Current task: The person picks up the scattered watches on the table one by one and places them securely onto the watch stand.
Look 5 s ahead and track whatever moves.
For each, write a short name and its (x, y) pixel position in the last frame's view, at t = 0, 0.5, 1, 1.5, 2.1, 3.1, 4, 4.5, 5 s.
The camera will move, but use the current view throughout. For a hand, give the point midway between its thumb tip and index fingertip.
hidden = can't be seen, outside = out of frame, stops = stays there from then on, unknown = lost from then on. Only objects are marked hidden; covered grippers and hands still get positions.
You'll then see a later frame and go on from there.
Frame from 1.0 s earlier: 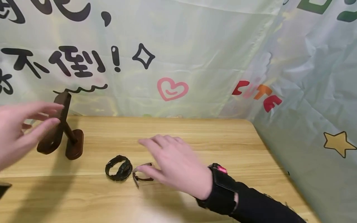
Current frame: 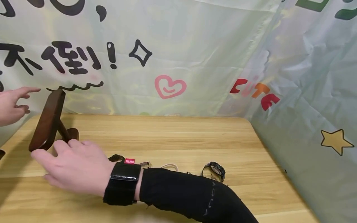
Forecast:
dark wooden T-shaped watch stand: (51, 121) (51, 121) (52, 121) (54, 119) (60, 117) (79, 114) (101, 115) (117, 117) (139, 120)
left hand: (32, 97) (42, 101) (46, 102) (48, 102) (50, 105) (55, 107) (71, 108) (85, 111) (106, 118)
right hand: (42, 164) (35, 163) (33, 155) (44, 146) (60, 138) (107, 124) (133, 121) (150, 120) (174, 120)

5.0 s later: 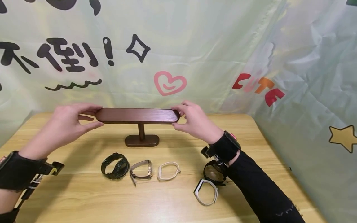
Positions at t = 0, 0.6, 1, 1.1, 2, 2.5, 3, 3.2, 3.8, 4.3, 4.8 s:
dark wooden T-shaped watch stand: (138, 118) (156, 120) (163, 120) stops
left hand: (104, 116) (123, 119) (131, 118) (131, 118) (130, 119) (130, 119) (130, 118) (128, 118) (120, 126) (120, 146) (124, 166)
right hand: (174, 117) (193, 118) (200, 119) (201, 119) (202, 119) (202, 120) (202, 120) (202, 120) (203, 120) (197, 126) (186, 138)

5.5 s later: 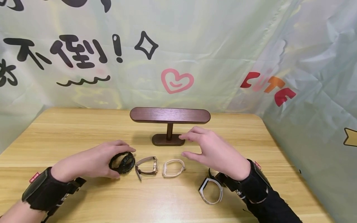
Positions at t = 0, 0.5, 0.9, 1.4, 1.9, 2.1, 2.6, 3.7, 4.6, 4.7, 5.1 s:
chunky black sports watch: (123, 162) (122, 163) (124, 159) (132, 150) (150, 139) (157, 136) (165, 134) (169, 129) (194, 120) (197, 120) (206, 121)
left hand: (132, 166) (130, 165) (132, 161) (138, 153) (152, 144) (159, 140) (167, 138) (166, 129) (145, 113) stops

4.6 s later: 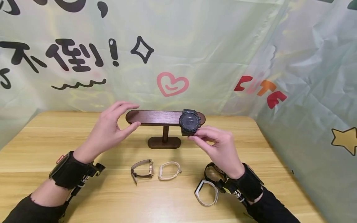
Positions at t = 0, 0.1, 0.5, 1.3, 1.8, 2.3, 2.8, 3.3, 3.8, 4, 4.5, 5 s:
chunky black sports watch: (190, 122) (192, 122) (201, 122) (213, 122) (214, 121) (211, 119) (204, 119) (200, 120) (193, 120) (190, 120) (184, 120) (179, 120)
right hand: (195, 140) (197, 140) (206, 140) (217, 137) (219, 136) (216, 132) (211, 132) (206, 133) (199, 133) (197, 133) (190, 133) (184, 133)

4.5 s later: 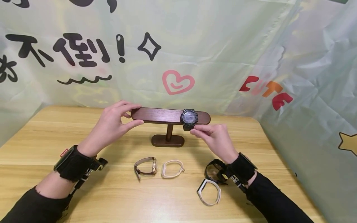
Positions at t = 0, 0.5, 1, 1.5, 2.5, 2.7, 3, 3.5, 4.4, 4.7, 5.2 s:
chunky black sports watch: (189, 119) (184, 118) (181, 119) stops
left hand: (145, 114) (144, 114) (144, 114) (144, 114) (145, 114) (145, 114) (144, 115) (145, 114) (145, 114) (145, 115) (156, 124)
right hand: (194, 132) (189, 132) (185, 131) (185, 132) (185, 134) (185, 135) (187, 136) (188, 137) (199, 144) (203, 146) (209, 151)

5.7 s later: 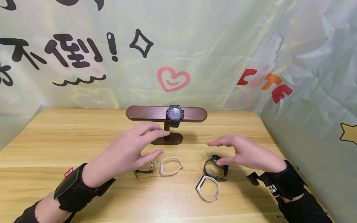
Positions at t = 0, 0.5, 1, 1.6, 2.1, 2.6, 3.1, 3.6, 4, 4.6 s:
black watch with slimmer strap: (216, 168) (216, 168) (216, 168) (216, 167) (212, 163) (210, 162) (208, 162) (206, 158) (201, 157) (192, 153)
left hand: (168, 144) (176, 156) (176, 156) (175, 156) (176, 157) (175, 156) (175, 156) (174, 155) (174, 154) (176, 151)
right hand: (215, 155) (222, 161) (220, 163) (219, 167) (215, 161) (214, 161) (213, 162) (212, 159) (208, 157) (198, 153)

